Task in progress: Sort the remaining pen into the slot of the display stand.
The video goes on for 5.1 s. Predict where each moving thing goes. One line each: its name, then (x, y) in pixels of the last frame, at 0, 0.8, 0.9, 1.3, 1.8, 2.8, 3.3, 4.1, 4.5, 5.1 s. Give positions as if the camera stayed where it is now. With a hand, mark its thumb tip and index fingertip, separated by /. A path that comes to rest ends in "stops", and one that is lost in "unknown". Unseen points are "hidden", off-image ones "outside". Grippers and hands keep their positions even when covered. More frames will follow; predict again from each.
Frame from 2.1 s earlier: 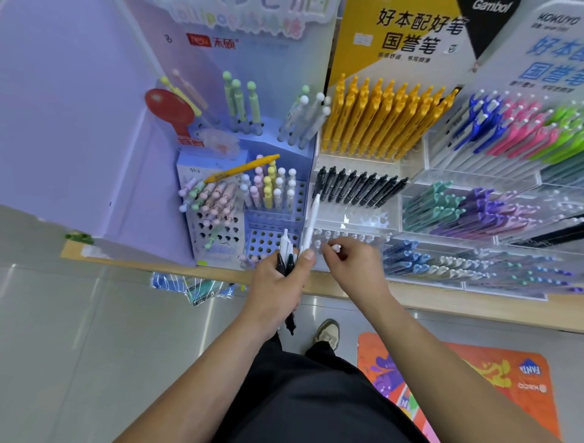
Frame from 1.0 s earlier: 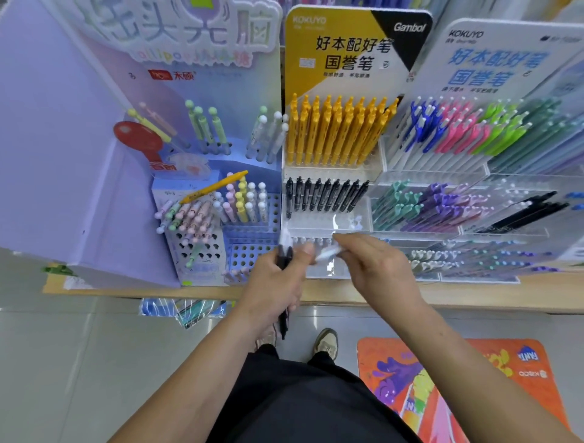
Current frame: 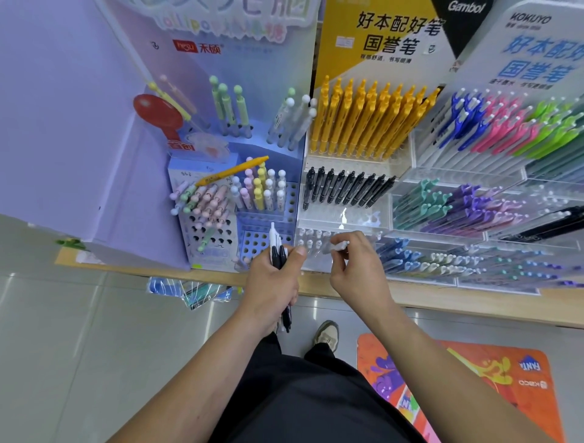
bunch of white and black pens: (278, 265) (292, 263) (298, 255) (328, 253) (305, 254) (289, 271) (291, 266) (335, 273) (321, 270) (299, 261)
black pen: hidden hidden hidden (340, 253) (356, 266) (339, 250) (333, 250) stops
black pen: hidden hidden hidden (325, 256) (313, 259) (296, 286) (300, 280) (385, 263) (400, 225) (341, 186)
left hand: (301, 247)/(298, 267) (311, 236)/(313, 249) (315, 228)/(316, 237) (340, 219)/(347, 229) (299, 215)/(307, 229) (296, 241)/(305, 264) (297, 233)/(308, 256) (345, 225)/(340, 245) (325, 223)/(328, 249) (295, 220)/(306, 237)
right hand: (337, 253)/(331, 245) (329, 252)/(331, 247) (331, 259)/(328, 271) (359, 268)/(356, 268) (372, 276)/(373, 277) (343, 252)/(342, 244) (337, 254)/(336, 245) (401, 269)/(401, 259) (418, 218)/(416, 209) (342, 187)/(341, 168)

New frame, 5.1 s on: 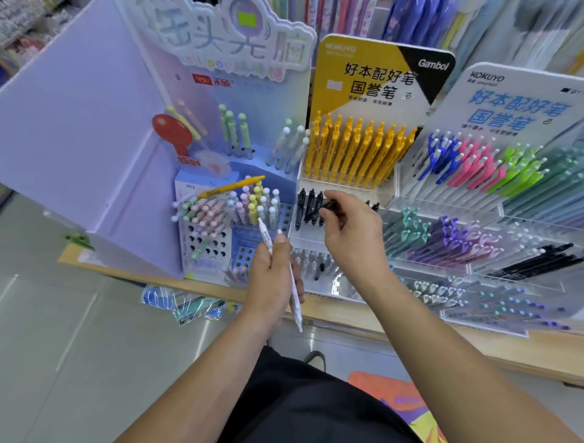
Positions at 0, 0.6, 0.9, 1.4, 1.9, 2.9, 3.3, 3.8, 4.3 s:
bunch of white and black pens: (282, 273) (274, 258) (266, 255) (293, 270) (289, 270) (306, 240) (270, 226) (266, 223) (274, 205)
black pen: (319, 270) (319, 270) (319, 270) (319, 270) (319, 270) (325, 255) (299, 236) (298, 230) (300, 211)
black pen: (327, 207) (312, 204) hidden hidden hidden hidden hidden hidden hidden
white pen: hidden (290, 265) (296, 257) (341, 250) (359, 253) (365, 225) (334, 210) (322, 208) (328, 185)
left hand: (281, 234)/(291, 252) (281, 224)/(288, 238) (280, 222)/(283, 238) (308, 237)/(312, 248) (307, 249)/(310, 246) (328, 242)/(316, 248) (290, 219)/(288, 217) (288, 215)/(287, 210) (292, 203)/(293, 195)
right hand: (327, 208)/(327, 191) (309, 213)/(316, 197) (306, 212)/(313, 206) (356, 254)/(353, 247) (375, 253)/(373, 248) (369, 222)/(371, 217) (336, 208)/(336, 209) (315, 211)/(333, 224) (324, 188)/(334, 204)

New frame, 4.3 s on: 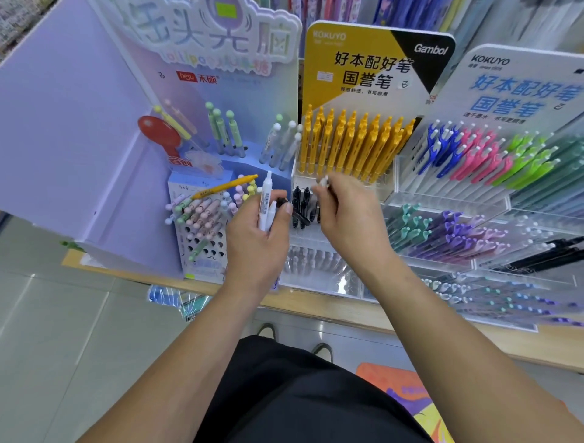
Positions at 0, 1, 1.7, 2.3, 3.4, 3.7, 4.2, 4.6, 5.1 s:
bunch of white and black pens: (266, 206) (300, 195) (303, 201) (280, 246) (305, 262) (326, 252) (326, 255) (327, 257) hidden
white pen: (322, 184) (365, 258) (336, 261) (320, 267) hidden hidden hidden hidden hidden
white pen: hidden hidden hidden hidden (333, 303) (372, 302) (370, 277) (359, 275) (340, 269)
left hand: (285, 203)/(285, 195) (306, 200)/(302, 203) (318, 205)/(309, 193) (301, 247)/(298, 255) (317, 254)/(320, 266) (327, 252)/(326, 255) (328, 263)/(330, 244) (327, 264)/(330, 253) (331, 261)/(324, 266)
right hand: (319, 186)/(329, 203) (376, 250)/(373, 254) (335, 262)/(337, 268) (316, 270)/(321, 279) (349, 317)/(351, 312) (370, 305)/(366, 298) (364, 276)/(367, 269) (352, 272)/(352, 264) (339, 271)/(345, 272)

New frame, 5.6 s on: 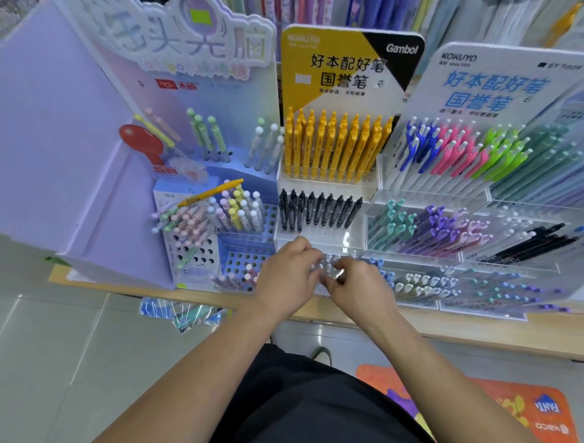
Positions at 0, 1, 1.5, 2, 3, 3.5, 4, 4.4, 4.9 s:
yellow pen: (211, 193) (268, 173) (371, 258) (342, 271) hidden hidden hidden hidden (331, 272)
left hand: (320, 266)/(321, 256) (268, 190)/(266, 158) (322, 263)/(317, 248) (298, 276)/(300, 259) (341, 245)/(344, 235) (356, 255)/(355, 251) (347, 250)/(350, 256) (353, 250)/(346, 251) (348, 329)/(356, 323)
right hand: (323, 275)/(332, 271) (283, 241)/(285, 223) (383, 253)/(380, 251) (345, 270)/(345, 266) (368, 273)/(369, 267) (385, 276)/(384, 273) (381, 274)/(381, 274) (377, 276)/(376, 274) (420, 381)/(419, 374)

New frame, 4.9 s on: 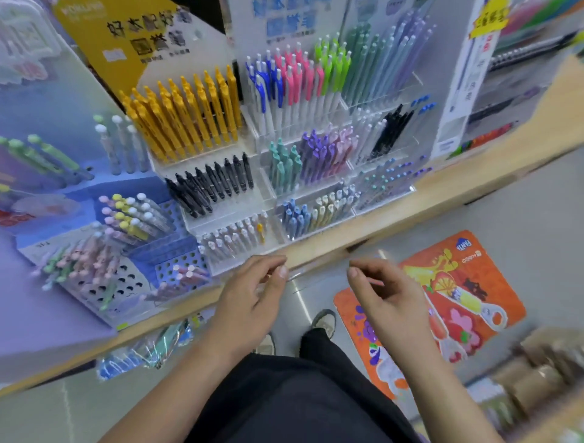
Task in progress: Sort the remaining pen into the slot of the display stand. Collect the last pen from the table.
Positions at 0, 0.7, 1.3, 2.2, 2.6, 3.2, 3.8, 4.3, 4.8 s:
bunch of white, yellow and black pens: hidden hidden (482, 80) (482, 80) (482, 80) (481, 73) (487, 104) (486, 110) (488, 103)
left hand: (283, 268)/(291, 260) (532, 324)/(518, 310) outside outside outside (506, 75)/(484, 67) (513, 104)/(503, 93) (496, 123)/(486, 122) (502, 95)/(487, 96)
right hand: (354, 274)/(351, 269) outside outside outside outside (509, 72)/(499, 66) (523, 110)/(512, 93) (538, 98)/(529, 94) (518, 82)/(514, 89)

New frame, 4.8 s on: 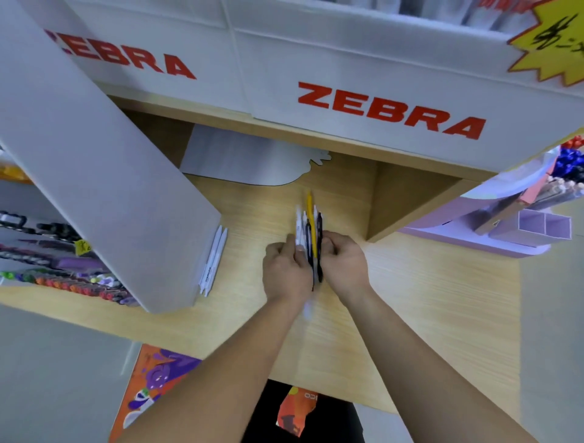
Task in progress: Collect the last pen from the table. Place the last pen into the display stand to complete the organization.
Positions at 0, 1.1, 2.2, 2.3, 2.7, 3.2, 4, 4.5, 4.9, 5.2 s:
bunch of white, yellow and black pens: (309, 242) (298, 237) (331, 409) (320, 397) (150, 377) outside outside outside outside outside
black pen: hidden hidden hidden hidden (161, 411) outside outside outside outside outside
left hand: (296, 246)/(292, 232) (298, 252)/(284, 245) (367, 435)/(356, 429) (344, 414)/(338, 411) (140, 381)/(143, 370) outside outside outside outside outside
right hand: (326, 243)/(314, 248) (320, 237)/(324, 233) (313, 341)/(306, 313) (294, 360)/(309, 300) outside/(136, 423) outside outside outside outside outside

